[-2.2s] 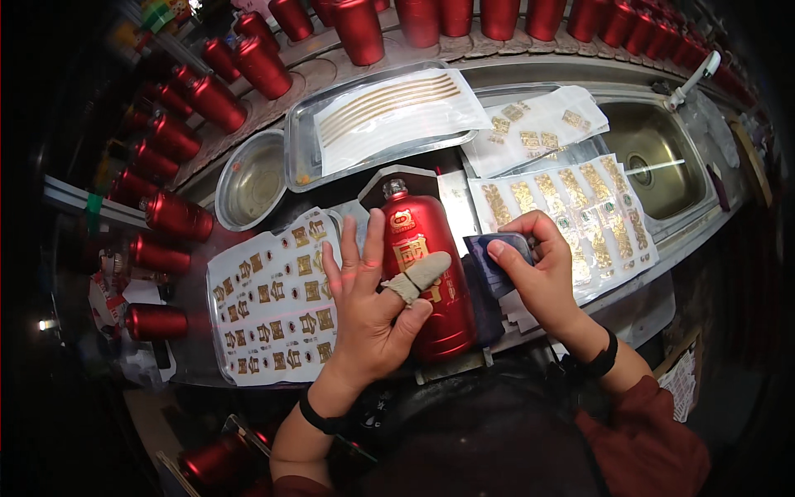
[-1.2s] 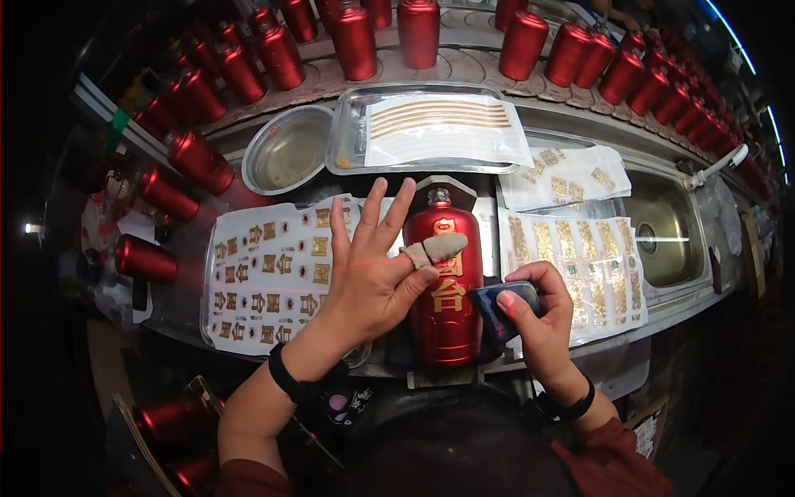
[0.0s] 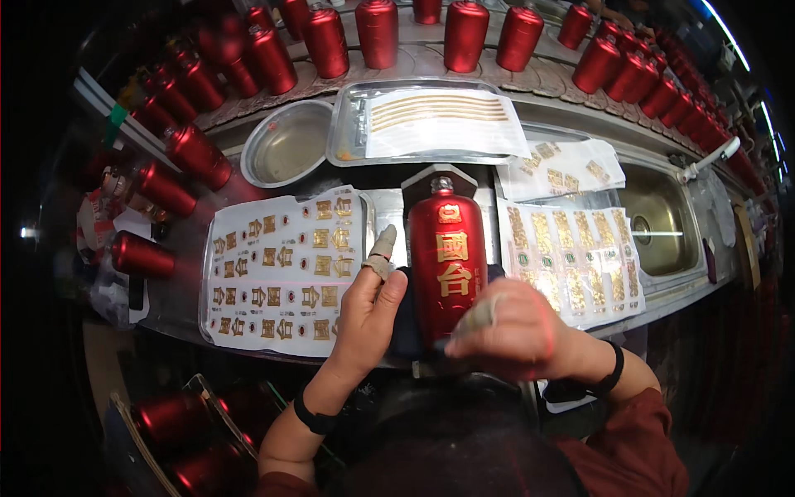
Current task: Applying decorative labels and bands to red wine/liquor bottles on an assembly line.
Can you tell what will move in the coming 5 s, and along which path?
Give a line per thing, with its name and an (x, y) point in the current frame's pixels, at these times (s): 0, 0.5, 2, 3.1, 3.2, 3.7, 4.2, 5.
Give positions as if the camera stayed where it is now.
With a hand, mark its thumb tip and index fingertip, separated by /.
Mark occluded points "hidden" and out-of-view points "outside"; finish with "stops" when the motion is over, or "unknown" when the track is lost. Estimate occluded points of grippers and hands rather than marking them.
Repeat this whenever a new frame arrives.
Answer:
red bottle with gold characters: (447, 267) (447, 266) (431, 268) (447, 267) stops
blue squeegee card: (450, 348) (519, 267) (635, 305) (674, 262) (675, 273) (583, 333) hidden hidden
gold decal band with green emblem: (627, 252) (627, 252) (625, 249) (653, 230) (641, 231) (497, 352) (459, 318) (456, 315)
left hand: (400, 273)/(391, 234) (443, 289)/(412, 231) (444, 342)/(402, 262) (443, 331)/(370, 217) (441, 297)/(412, 210) (439, 353)/(449, 292) (408, 308)/(399, 260) (409, 307)/(399, 259)
right hand: (469, 359)/(460, 350) (514, 252)/(525, 247) (623, 270)/(627, 271) (657, 221)/(660, 222) (649, 226)/(651, 227) (543, 339)/(542, 334) (500, 303)/(500, 303) (493, 298)/(493, 301)

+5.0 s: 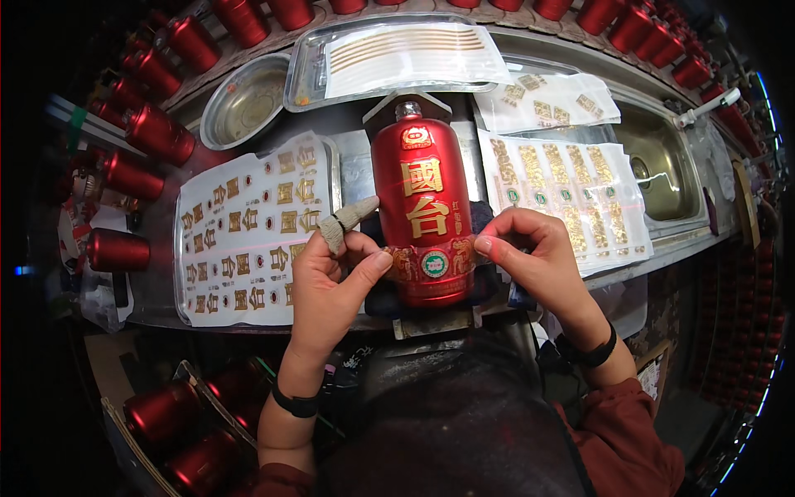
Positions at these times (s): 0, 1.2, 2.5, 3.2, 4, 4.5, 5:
left hand: (384, 258)/(369, 205) (413, 266)/(370, 193) (403, 253)/(368, 194) (399, 245)/(377, 195) (417, 280)/(378, 206) (421, 289)/(374, 206) (417, 287)/(372, 205)
right hand: (482, 243)/(481, 246) (459, 259)/(471, 212) (457, 252)/(469, 214) (467, 248)/(474, 208) (464, 284)/(478, 209) (475, 261)/(471, 211) (467, 274)/(474, 213)

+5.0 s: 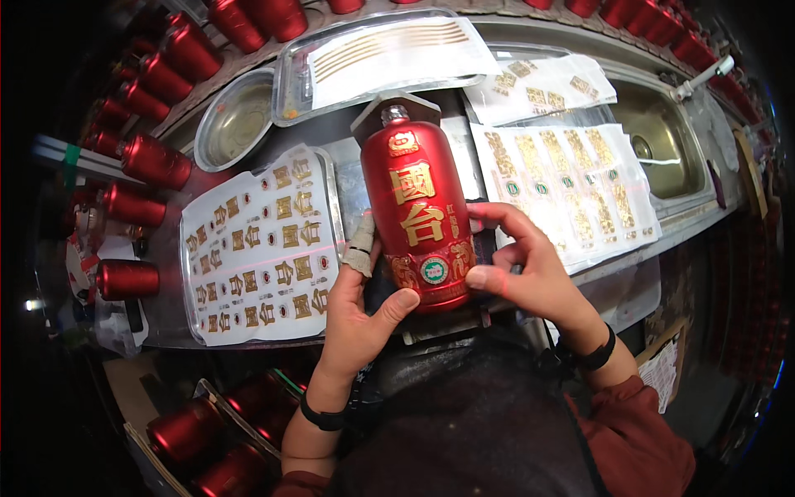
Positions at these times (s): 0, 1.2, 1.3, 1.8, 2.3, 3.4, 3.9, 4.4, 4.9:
blue squeegee card: hidden (463, 267) (459, 258) (458, 310) (443, 322) (517, 336) (503, 262) (474, 286) (435, 279)
left hand: (420, 292)/(368, 213) (434, 301)/(378, 218) (431, 300)/(373, 216) (420, 295)/(374, 217) (390, 311)/(364, 219) (441, 301)/(407, 224) (427, 258)/(375, 197) (407, 256)/(377, 203) (385, 258)/(369, 204)
right hand: (470, 275)/(473, 211) (467, 271)/(451, 237) (468, 263)/(453, 227) (475, 342)/(451, 339) (449, 347)/(438, 342) (510, 344)/(486, 331) (490, 267)/(508, 241) (481, 297)/(479, 277) (430, 288)/(424, 260)

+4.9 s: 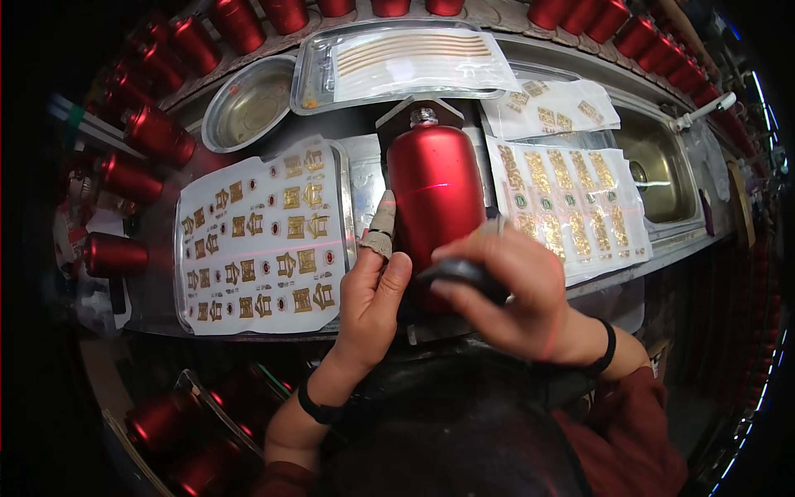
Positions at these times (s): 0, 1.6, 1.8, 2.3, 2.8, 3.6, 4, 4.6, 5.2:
blue squeegee card: (460, 276) (534, 237) (522, 243) (516, 257) (509, 271) (451, 265) (508, 270) (523, 252) (499, 308)
gold decal band with green emblem: hidden (470, 261) (476, 261) (449, 264) (445, 263) (419, 268) (440, 270) (447, 260) (461, 266)
left hand: (406, 253)/(391, 200) (442, 299)/(405, 217) (468, 291)/(451, 208) (432, 255)/(381, 201) (453, 275)/(387, 203) (441, 297)/(392, 219) (437, 302)/(392, 224) (442, 303)/(466, 254) (436, 290)/(424, 211)
right hand: (452, 285)/(452, 256) (512, 244)/(523, 239) (511, 238)/(519, 229) (463, 254)/(488, 247) (465, 272)/(491, 245) (440, 262)/(456, 233) (505, 256)/(515, 242) (515, 249)/(528, 224) (500, 306)/(499, 294)

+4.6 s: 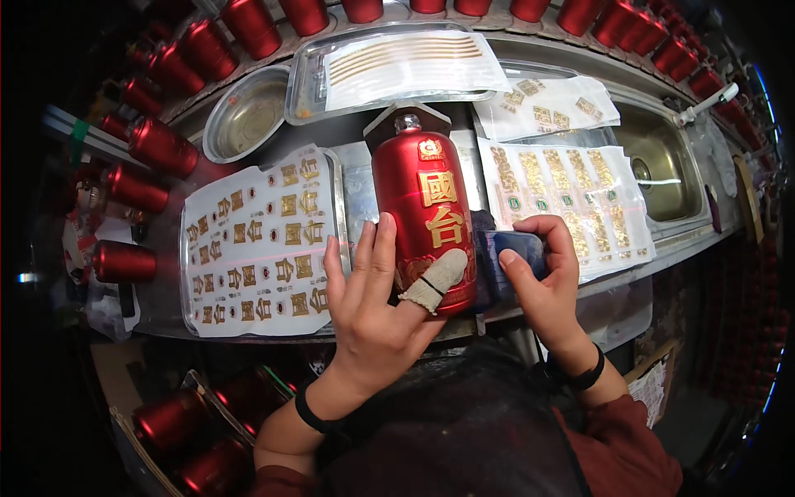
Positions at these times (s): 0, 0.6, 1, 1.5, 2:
blue squeegee card: (512, 257) (481, 316) (477, 305) (522, 228) (504, 93)
gold decal band with green emblem: (432, 267) (442, 274) (457, 269) (454, 266) (454, 273)
left hand: (431, 309)/(451, 261) (424, 296)/(402, 221) (438, 299)/(433, 225) (446, 329)/(391, 216) (386, 294)/(330, 204)
right hand: (503, 254)/(518, 228) (485, 314)/(478, 303) (476, 307)/(471, 285) (517, 218)/(518, 193) (482, 66)/(498, 72)

